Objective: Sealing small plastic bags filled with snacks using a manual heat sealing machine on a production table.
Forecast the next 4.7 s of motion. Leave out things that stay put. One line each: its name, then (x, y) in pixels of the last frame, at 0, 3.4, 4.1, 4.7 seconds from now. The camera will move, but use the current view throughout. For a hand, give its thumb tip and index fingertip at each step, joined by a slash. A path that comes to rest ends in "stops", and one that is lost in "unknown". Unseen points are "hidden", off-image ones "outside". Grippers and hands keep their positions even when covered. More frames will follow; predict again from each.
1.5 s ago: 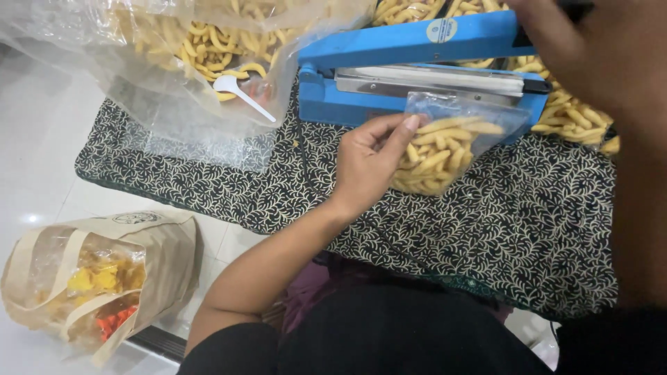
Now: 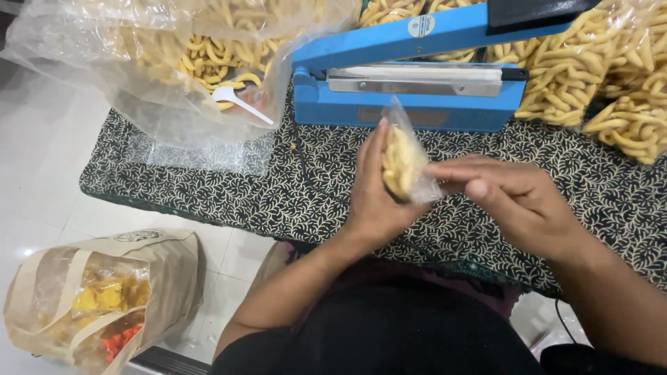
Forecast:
left hand: (443, 201)/(380, 121) (504, 151)/(510, 135) (460, 108)/(466, 102) (443, 112)/(454, 101)

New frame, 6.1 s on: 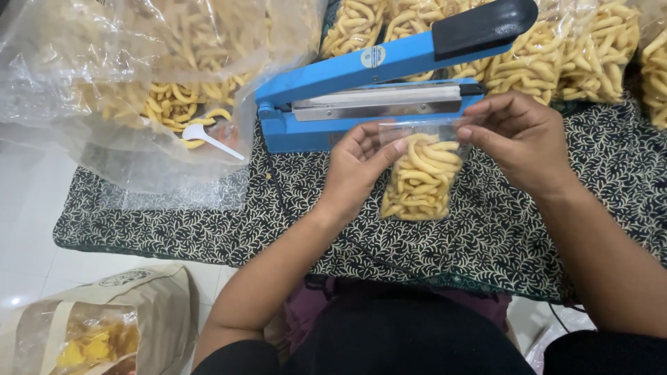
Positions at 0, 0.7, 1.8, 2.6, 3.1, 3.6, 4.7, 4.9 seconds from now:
blue heat sealer with black-handled lever: (379, 67) (379, 67) (379, 67) (380, 74) (381, 77) (380, 90) stops
small clear bag of yellow snacks: (422, 173) (406, 171) (403, 162) (397, 153) stops
left hand: (403, 147)/(394, 128) (384, 147)/(358, 126) (403, 206)/(383, 115) (401, 188)/(375, 102) (401, 184)/(373, 103) (398, 188)/(375, 104) (398, 182)/(369, 102) (399, 183)/(369, 105)
right hand: (461, 132)/(469, 116) (442, 121)/(454, 125) (440, 114)/(443, 104) unknown

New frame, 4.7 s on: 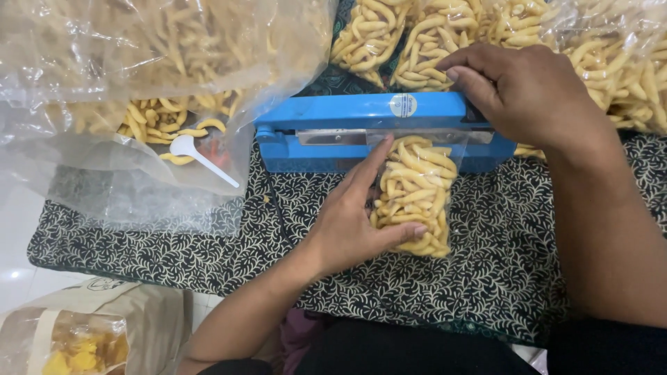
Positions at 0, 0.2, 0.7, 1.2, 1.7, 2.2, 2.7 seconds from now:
blue heat sealer with black-handled lever: (401, 111) (402, 109) (401, 93) (407, 100) stops
small clear bag of yellow snacks: (416, 193) (415, 195) (429, 209) (424, 215) (426, 226) (416, 225) (413, 222)
left hand: (418, 233)/(388, 134) (420, 234)/(388, 136) (424, 252)/(402, 142) (419, 253)/(401, 209) (427, 261)/(385, 177) (401, 201)/(420, 182) (381, 191)/(374, 184)
right hand: (456, 75)/(447, 62) (456, 72)/(447, 63) (459, 37)/(476, 43) (471, 170)/(464, 132) (465, 190)/(461, 178) (471, 196)/(459, 179) (484, 184)/(483, 169)

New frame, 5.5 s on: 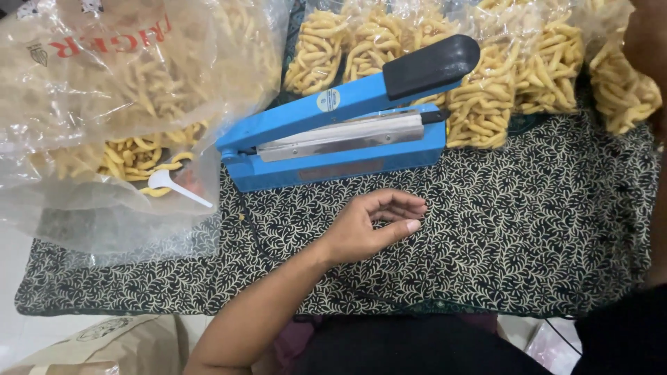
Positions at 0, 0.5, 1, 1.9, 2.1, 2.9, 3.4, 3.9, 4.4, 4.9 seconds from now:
small clear bag of yellow snacks: hidden hidden (476, 215) (375, 226) (373, 227) (371, 230) (372, 230) (372, 229) (372, 227) (372, 220)
left hand: (418, 228)/(424, 205) (422, 236)/(429, 214) (433, 252)/(421, 175) (356, 192)/(362, 171) (351, 195)/(357, 178) (323, 197)/(340, 199) (344, 206)/(342, 200) (336, 200)/(339, 174) (333, 200)/(335, 182) (368, 233)/(345, 186)

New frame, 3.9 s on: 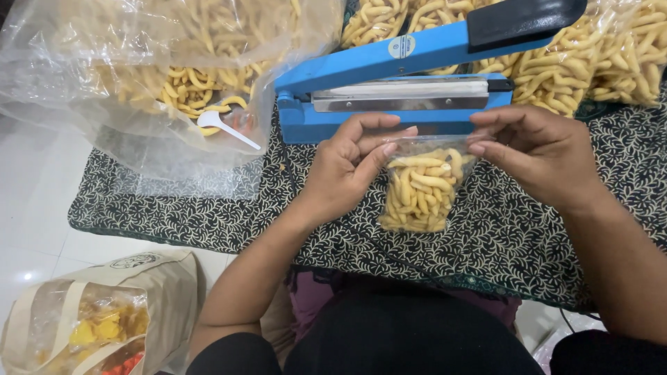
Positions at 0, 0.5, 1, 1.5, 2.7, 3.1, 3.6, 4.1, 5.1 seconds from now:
blue heat sealer with black-handled lever: (407, 56) (407, 56) (407, 56) (407, 56) (400, 60) (400, 67) (402, 76) stops
small clear bag of yellow snacks: (422, 187) (421, 186) (419, 182) (419, 178) (411, 153) (413, 151) (411, 154) (408, 146) (410, 148)
left hand: (394, 149)/(399, 124) (390, 149)/(394, 132) (418, 190)/(395, 146) (425, 224)/(396, 131) (421, 178)/(379, 95) (422, 174)/(377, 92) (419, 173)/(378, 97) (414, 178)/(366, 92) (412, 174)/(371, 94)
right hand: (474, 150)/(473, 123) (471, 142)/(474, 139) (462, 134)/(467, 130) (461, 128)/(462, 125) (442, 10)/(494, 40) (440, 18)/(489, 42) (440, 35)/(472, 50) (436, 41)/(433, 37) (438, 44)/(433, 31)

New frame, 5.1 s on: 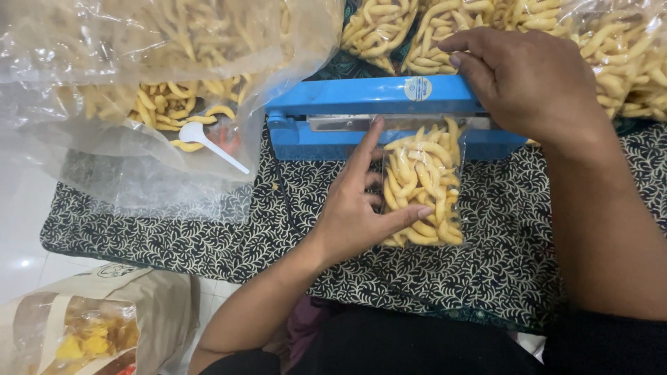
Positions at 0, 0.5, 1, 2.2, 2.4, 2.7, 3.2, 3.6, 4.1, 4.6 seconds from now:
blue heat sealer with black-handled lever: (415, 97) (416, 76) (422, 85) stops
small clear bag of yellow snacks: (423, 183) (425, 188) (432, 208) (425, 220) (425, 212) (428, 214) (427, 213) (426, 215) (427, 221) (431, 226)
left hand: (426, 215)/(378, 117) (425, 217)/(385, 117) (423, 245)/(407, 186) (390, 193)/(403, 167) (373, 205)/(385, 147) (402, 192)/(410, 161) (406, 227)/(411, 148) (412, 180)/(415, 167) (383, 196)/(409, 197) (421, 201)/(396, 192)
right hand: (457, 57)/(449, 39) (467, 24)/(478, 15) (456, 123)/(455, 85) (511, 198)/(500, 174) (495, 212)/(487, 151) (488, 177)/(482, 157) (493, 160)/(484, 145) (480, 170)/(482, 153) (502, 182)/(498, 182) (500, 198)/(507, 183)

